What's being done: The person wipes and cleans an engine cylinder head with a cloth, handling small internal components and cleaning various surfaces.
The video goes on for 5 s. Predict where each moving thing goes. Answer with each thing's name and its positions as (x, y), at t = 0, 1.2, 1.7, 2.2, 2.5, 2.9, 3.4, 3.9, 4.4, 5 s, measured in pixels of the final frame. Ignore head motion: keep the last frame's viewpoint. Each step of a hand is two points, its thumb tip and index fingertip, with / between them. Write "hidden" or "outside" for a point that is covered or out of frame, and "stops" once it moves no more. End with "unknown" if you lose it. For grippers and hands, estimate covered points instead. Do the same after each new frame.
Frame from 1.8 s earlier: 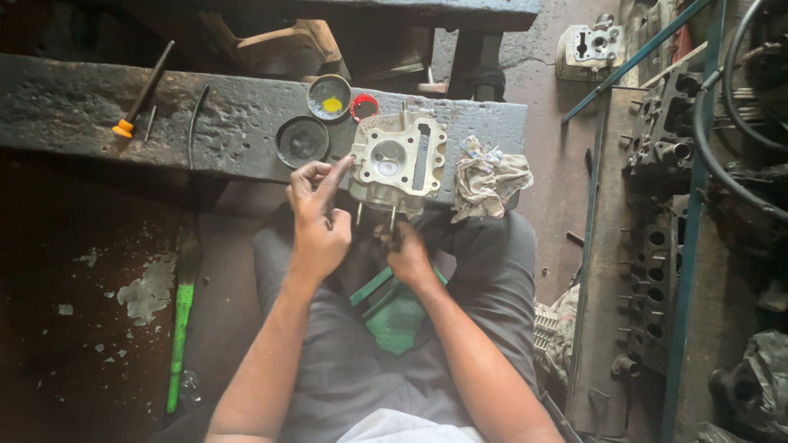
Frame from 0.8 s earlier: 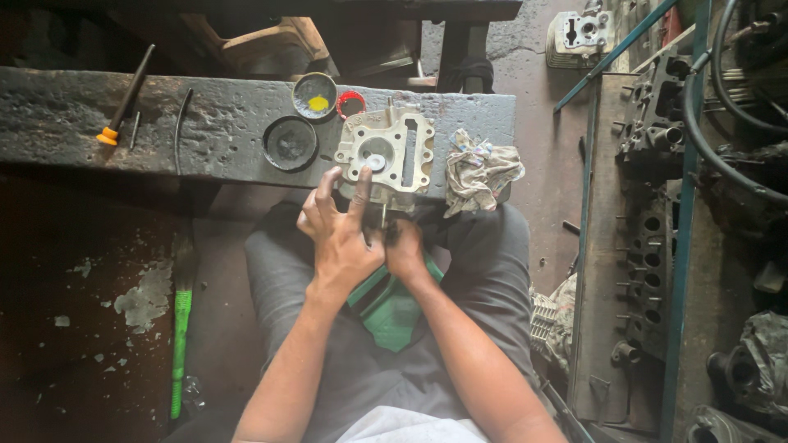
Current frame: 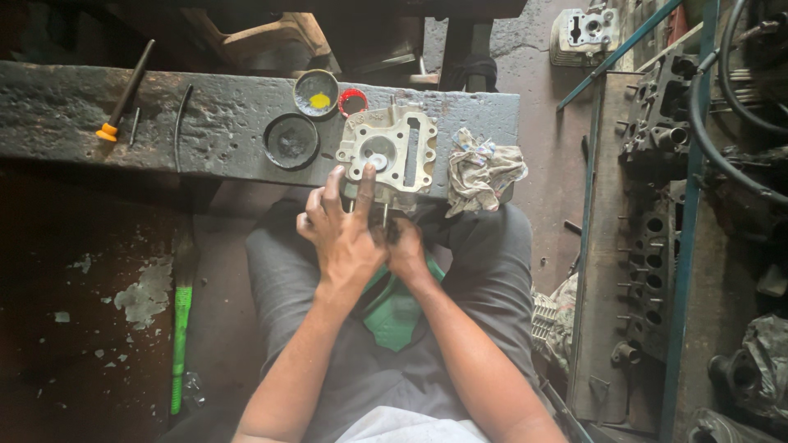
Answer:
metal engine valve: (378, 161) (377, 163) (373, 162) (376, 163) (383, 164) (391, 163) (394, 169) (392, 179) (390, 167) (381, 169)
short gray rubber hose: hidden hidden hidden hidden hidden hidden hidden hidden (380, 246) (401, 226)
left hand: (380, 225)/(372, 167) (366, 216)/(347, 153) (477, 185)/(471, 175) (381, 229)/(358, 219) (381, 228)/(375, 223) (389, 227)/(375, 217) (385, 239)/(388, 232) (379, 238)/(400, 236) (387, 267)/(390, 261) (391, 225)/(366, 172)
right hand: (376, 231)/(381, 224) (384, 225)/(383, 223) (367, 230)/(385, 233) (384, 239)/(380, 226) (378, 230)/(380, 227) (386, 245)/(390, 234) (418, 208)/(414, 204) (403, 217)/(398, 213) (395, 222)/(385, 223) (383, 218)/(379, 214)

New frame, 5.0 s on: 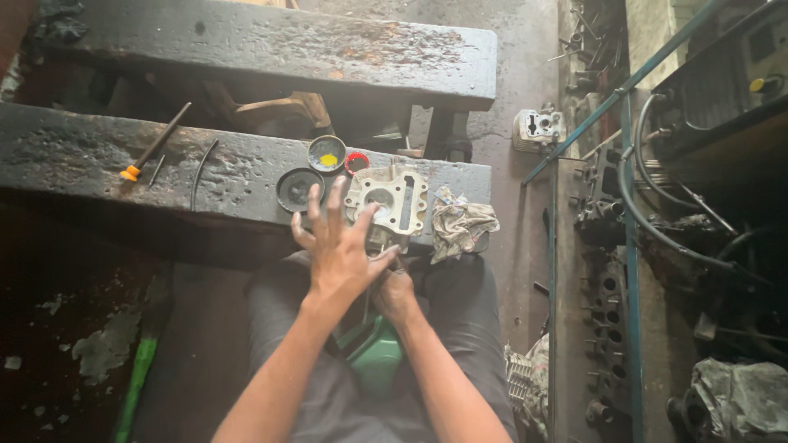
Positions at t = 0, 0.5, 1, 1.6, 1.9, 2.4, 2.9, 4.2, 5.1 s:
metal engine valve: (379, 214) hidden hidden (384, 218) (387, 209) (386, 212) (394, 222) (388, 223) (393, 218)
short gray rubber hose: (398, 263) hidden hidden (371, 278) hidden hidden hidden hidden hidden
left hand: (394, 256)/(377, 209) (383, 269)/(382, 211) (380, 273)/(382, 214) (332, 256)/(329, 241) (371, 252)/(379, 254) (367, 266)/(378, 269) (379, 284)/(385, 271) (366, 273)/(377, 275) (374, 276)/(380, 275)
right hand: (379, 257)/(376, 254) (383, 254)/(375, 246) (383, 249)/(375, 239) (405, 253)/(393, 254) (388, 264)/(380, 265) (396, 250)/(391, 250) (405, 243)/(403, 243) (383, 275)/(389, 270) (389, 260)/(395, 253)

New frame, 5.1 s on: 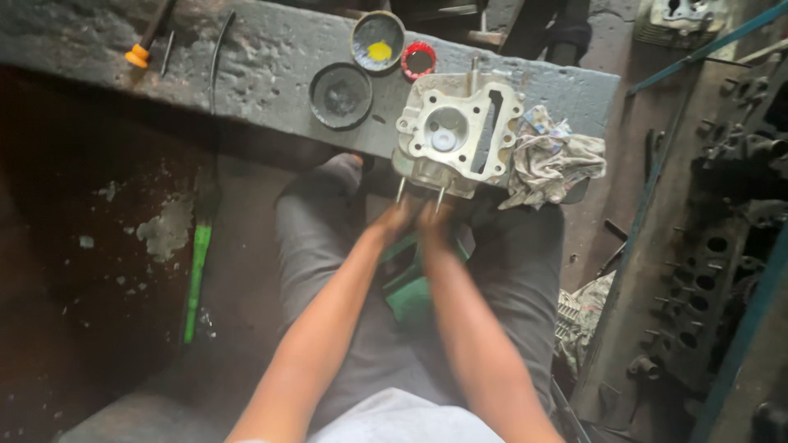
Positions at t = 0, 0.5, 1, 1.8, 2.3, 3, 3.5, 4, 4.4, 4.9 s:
left hand: (412, 205)/(419, 203) (411, 232)/(412, 217) (458, 188)/(411, 126) (451, 188)/(426, 145) (453, 188)/(425, 136) (565, 227)/(543, 173) (461, 240)/(446, 221) (424, 204)/(411, 193) (422, 206)/(412, 196) (410, 194)/(422, 192)
right hand: (432, 190)/(440, 180) (447, 181)/(452, 173) (469, 214)/(465, 199) (428, 208)/(425, 210) (423, 213)/(423, 206) (407, 210)/(425, 214) (416, 210)/(421, 208) (416, 228)/(419, 216) (437, 217)/(436, 207) (431, 193)/(423, 192)

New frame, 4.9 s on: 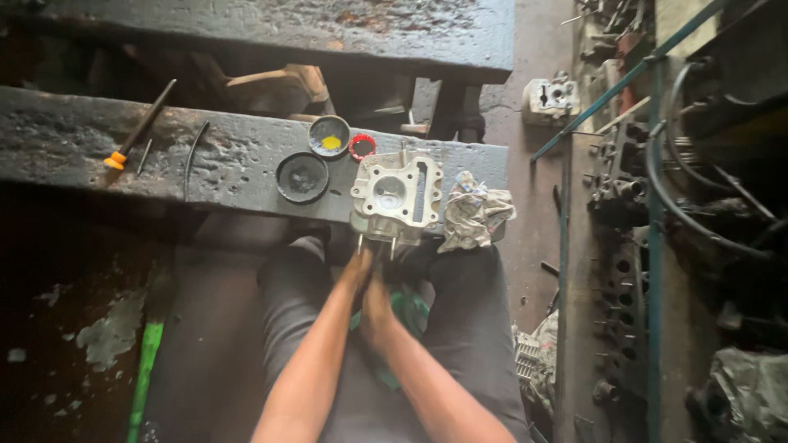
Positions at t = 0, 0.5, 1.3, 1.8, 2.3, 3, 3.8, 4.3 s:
metal engine valve: (389, 202) (390, 211) (395, 201) (402, 194) (408, 196) (400, 206) (367, 219) (376, 220)
short gray rubber hose: hidden hidden hidden hidden hidden hidden (396, 273) (419, 284)
left hand: (371, 254)/(382, 252) (369, 264)/(381, 265) (375, 252)/(389, 252) (380, 266)/(395, 264) (378, 265)/(394, 255) (378, 257)/(388, 261) (346, 255)/(356, 269) (342, 258)/(352, 275)
right hand: (389, 252)/(383, 253) (389, 264)/(389, 258) (389, 258)/(389, 254) (402, 236)/(401, 234) (410, 234)/(407, 234) (380, 276)/(376, 279) (403, 286)/(404, 292) (451, 304)/(457, 302)

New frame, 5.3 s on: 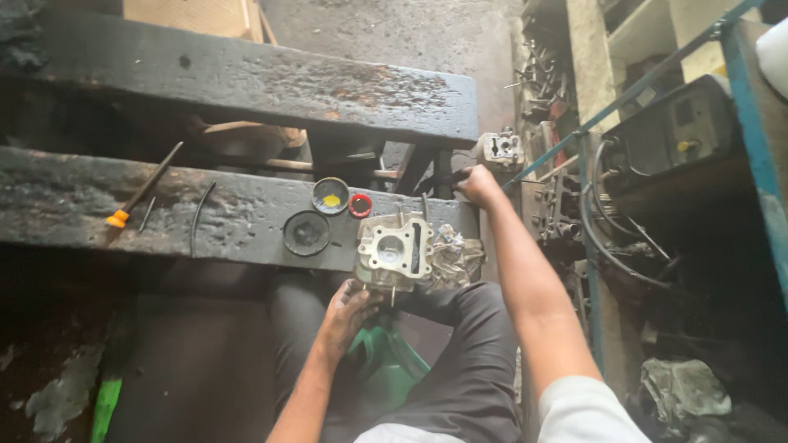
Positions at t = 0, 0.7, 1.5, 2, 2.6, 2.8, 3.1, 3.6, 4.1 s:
purple cloth: (461, 177) (503, 226) outside (501, 423) (425, 362) (416, 339) (418, 315) (431, 324) (422, 317)
left hand: (366, 292)/(367, 281) (348, 344)/(341, 339) outside (447, 401)/(434, 398) (411, 319)/(424, 324) (399, 320)/(417, 332) (401, 331)/(400, 324) (406, 317)/(410, 308) (401, 311)/(404, 306)
right hand: (458, 186)/(461, 176) (544, 207)/(534, 202) outside/(472, 442) (502, 402)/(477, 382) (440, 311)/(421, 314) (446, 311)/(428, 313) (437, 305)/(426, 303) (451, 304)/(436, 306) (458, 305)/(435, 311)

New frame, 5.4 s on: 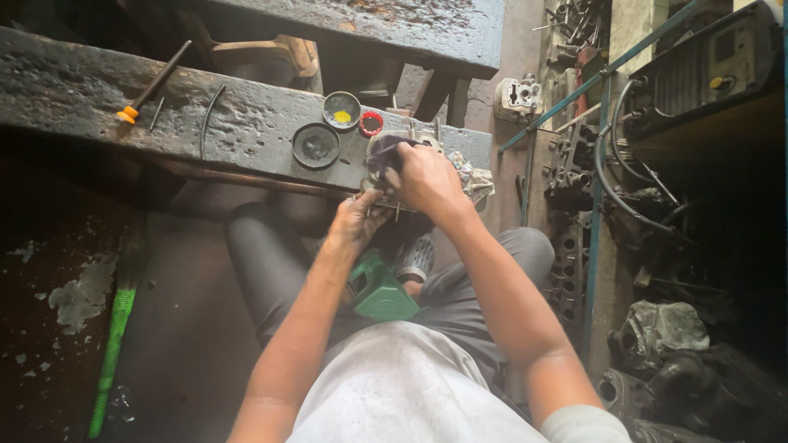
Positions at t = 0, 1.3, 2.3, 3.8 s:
purple cloth: (387, 153) (490, 238) (386, 250) (428, 240)
metal engine valve: hidden (522, 191) hidden (374, 243)
left hand: (376, 191)/(381, 188) (410, 303)/(422, 275) (378, 221)/(382, 231) (367, 232)/(366, 221)
right hand: (390, 171)/(402, 160) (513, 260)/(490, 226) (413, 276)/(399, 268) (448, 245)/(438, 227)

